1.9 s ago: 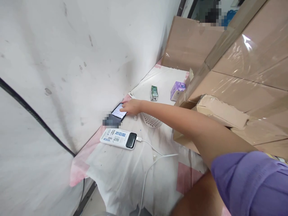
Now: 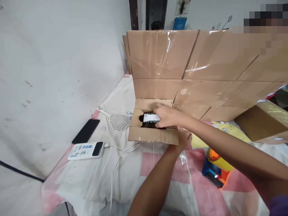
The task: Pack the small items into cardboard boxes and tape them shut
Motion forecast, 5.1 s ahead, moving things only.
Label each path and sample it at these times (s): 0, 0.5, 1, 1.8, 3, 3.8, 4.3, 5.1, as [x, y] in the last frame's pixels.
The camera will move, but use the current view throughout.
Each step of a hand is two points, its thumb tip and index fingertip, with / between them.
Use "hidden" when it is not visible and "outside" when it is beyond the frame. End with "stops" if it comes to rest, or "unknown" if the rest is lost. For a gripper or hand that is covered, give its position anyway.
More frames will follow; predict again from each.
green and white carton: [151, 119] [151, 121] [152, 123] [157, 132] hidden hidden hidden hidden
cardboard box with taped flaps: [154, 123] [152, 124] [150, 124] [152, 129] [161, 145] [159, 148] stops
orange and blue tape dispenser: [217, 168] [217, 168] [217, 168] [217, 168] [216, 162] [236, 189] [268, 210] outside

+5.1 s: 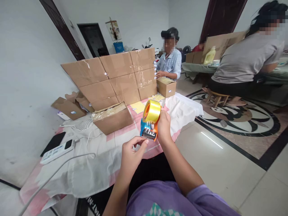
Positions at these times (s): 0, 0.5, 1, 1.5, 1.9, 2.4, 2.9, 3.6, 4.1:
orange and blue tape dispenser: [150, 120] [152, 122] [151, 125] [150, 127] [150, 128] [147, 131] [151, 114] [151, 110] [151, 110]
strip of clear tape: hidden hidden hidden [146, 149] [147, 148] [145, 150] [139, 140] [130, 121] [108, 108]
left hand: [146, 141]/[148, 143] [146, 141]/[146, 143] [148, 142]/[145, 147] [146, 144]/[146, 151] [147, 143]/[148, 150] [144, 146]/[145, 153] [126, 139]/[121, 131] [122, 140]/[120, 138] [113, 117]/[103, 104]
right hand: [160, 108]/[157, 115] [162, 109]/[158, 117] [162, 112]/[157, 120] [159, 113]/[155, 120] [159, 114]/[155, 122] [154, 117]/[152, 125] [156, 104]/[154, 108] [134, 119]/[133, 122] [104, 105]/[106, 106]

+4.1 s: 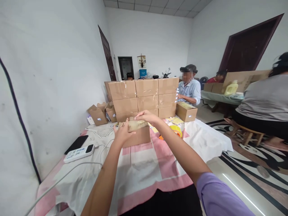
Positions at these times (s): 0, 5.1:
cardboard box with taped flaps: [134, 133] [201, 112]
right hand: [134, 119]/[134, 120] [184, 85]/[183, 86]

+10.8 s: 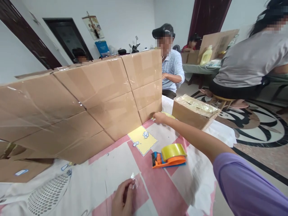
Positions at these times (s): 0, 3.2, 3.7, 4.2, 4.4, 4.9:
purple tissue pack: hidden outside outside outside [94, 205] [96, 206]
cardboard box with notched flaps: hidden [102, 175] [102, 175] [100, 199] [91, 206] outside
left hand: [132, 185]/[133, 182] [11, 168]/[4, 168] outside [58, 193]/[68, 182] [91, 187]/[96, 174] [93, 197]/[93, 188]

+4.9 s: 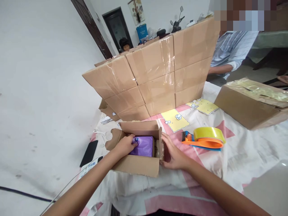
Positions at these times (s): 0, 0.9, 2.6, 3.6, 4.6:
orange and blue tape dispenser: [204, 139] [204, 139] [197, 158] [195, 144] [191, 155]
cardboard box with notched flaps: [136, 149] [144, 142] [143, 148] stops
left hand: [138, 143]/[137, 139] [125, 150]/[121, 137] [190, 172]/[189, 163] [191, 171]/[195, 178] [190, 176]/[187, 191]
right hand: [162, 161]/[159, 135] [162, 153]/[165, 119] [214, 155]/[199, 155] [212, 135]/[205, 146] [202, 139]/[198, 149]

